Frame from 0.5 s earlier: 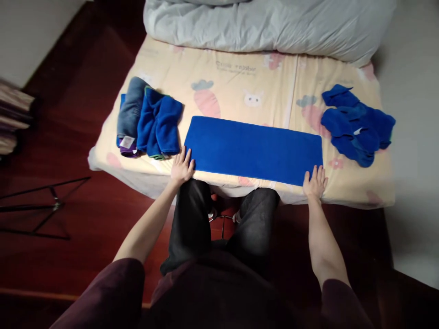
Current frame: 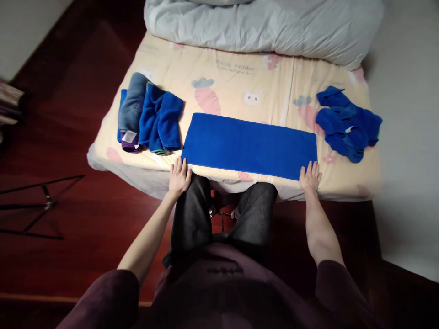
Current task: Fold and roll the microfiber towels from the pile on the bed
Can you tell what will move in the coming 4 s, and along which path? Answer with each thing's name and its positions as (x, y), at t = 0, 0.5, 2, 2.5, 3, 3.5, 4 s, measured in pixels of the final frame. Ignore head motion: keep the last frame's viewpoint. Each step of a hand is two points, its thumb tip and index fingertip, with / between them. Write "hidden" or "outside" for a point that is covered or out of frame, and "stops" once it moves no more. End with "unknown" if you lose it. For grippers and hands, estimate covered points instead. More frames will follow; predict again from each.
left hand: (191, 167)/(186, 155) (197, 188)/(189, 177) (252, 179)/(251, 171) (248, 175)/(251, 169) (250, 174)/(256, 168) (248, 174)/(254, 170) (248, 173)/(254, 171)
right hand: (305, 168)/(313, 162) (305, 168)/(313, 162) (304, 168)/(311, 161) (304, 169)/(311, 161) (268, 141)/(265, 140) (249, 126)/(251, 121) (256, 122)/(259, 121)

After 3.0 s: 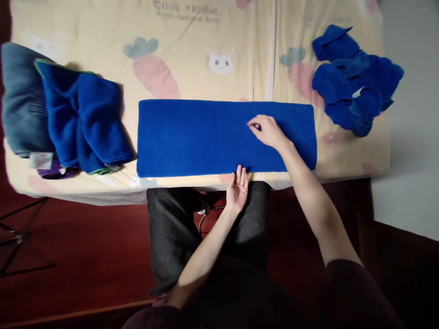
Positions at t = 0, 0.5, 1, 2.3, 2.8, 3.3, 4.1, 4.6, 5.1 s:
blue microfiber towel: (227, 137) (227, 137) (221, 137) (228, 134) (237, 137) hidden hidden hidden (129, 55)
left hand: (234, 174)/(240, 164) (232, 175)/(239, 167) (232, 174)/(240, 167) (233, 179)/(235, 176) (203, 184)/(204, 188) unknown
right hand: (250, 128)/(246, 126) (223, 109)/(225, 101) (231, 101)/(234, 100) (234, 84)/(235, 84) (249, 30)/(261, 22) unknown

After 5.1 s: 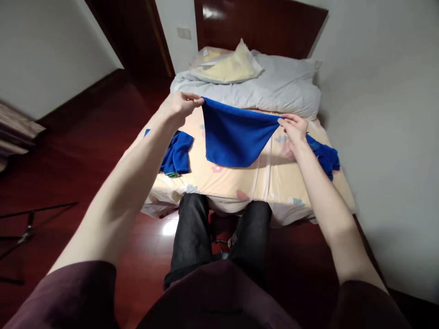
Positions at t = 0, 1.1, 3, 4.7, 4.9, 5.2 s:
blue microfiber towel: (235, 133) (232, 170) (231, 177) (231, 168) stops
left hand: (203, 100)/(197, 99) (208, 185)/(205, 190) (216, 151)/(213, 152) (215, 145)/(213, 141) unknown
right hand: (274, 116)/(281, 116) (250, 193)/(257, 195) (250, 157)/(255, 158) (252, 151)/(256, 150) (247, 150)/(249, 145) (242, 153)/(246, 149)

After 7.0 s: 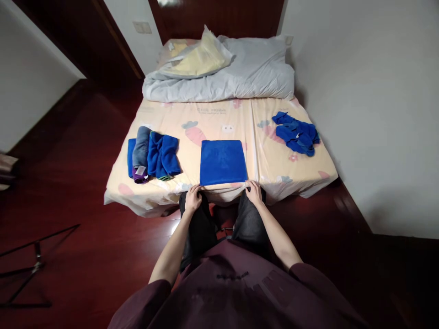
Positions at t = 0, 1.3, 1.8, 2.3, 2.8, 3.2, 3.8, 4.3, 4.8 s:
left hand: (200, 194)/(204, 186) (199, 189)/(202, 185) (198, 186)/(201, 183) (197, 184)/(198, 184) stops
right hand: (248, 189)/(244, 181) (247, 186)/(243, 181) (248, 184)/(242, 180) (246, 180)/(245, 183) stops

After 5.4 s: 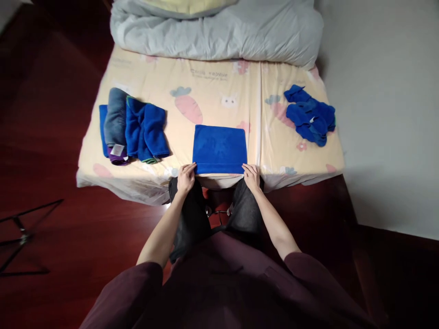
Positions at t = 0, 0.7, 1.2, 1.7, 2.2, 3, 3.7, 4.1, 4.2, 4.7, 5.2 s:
blue microfiber towel: (220, 149) (220, 151) (220, 156) stops
left hand: (194, 171)/(199, 166) (192, 172)/(197, 166) (191, 171)/(192, 170) (191, 168)/(192, 169) (190, 169)/(191, 170) (192, 168)/(192, 169) (191, 170)/(191, 167) (202, 177)/(200, 166) (199, 177)/(199, 165) (192, 172)/(195, 166) (190, 169)/(190, 170)

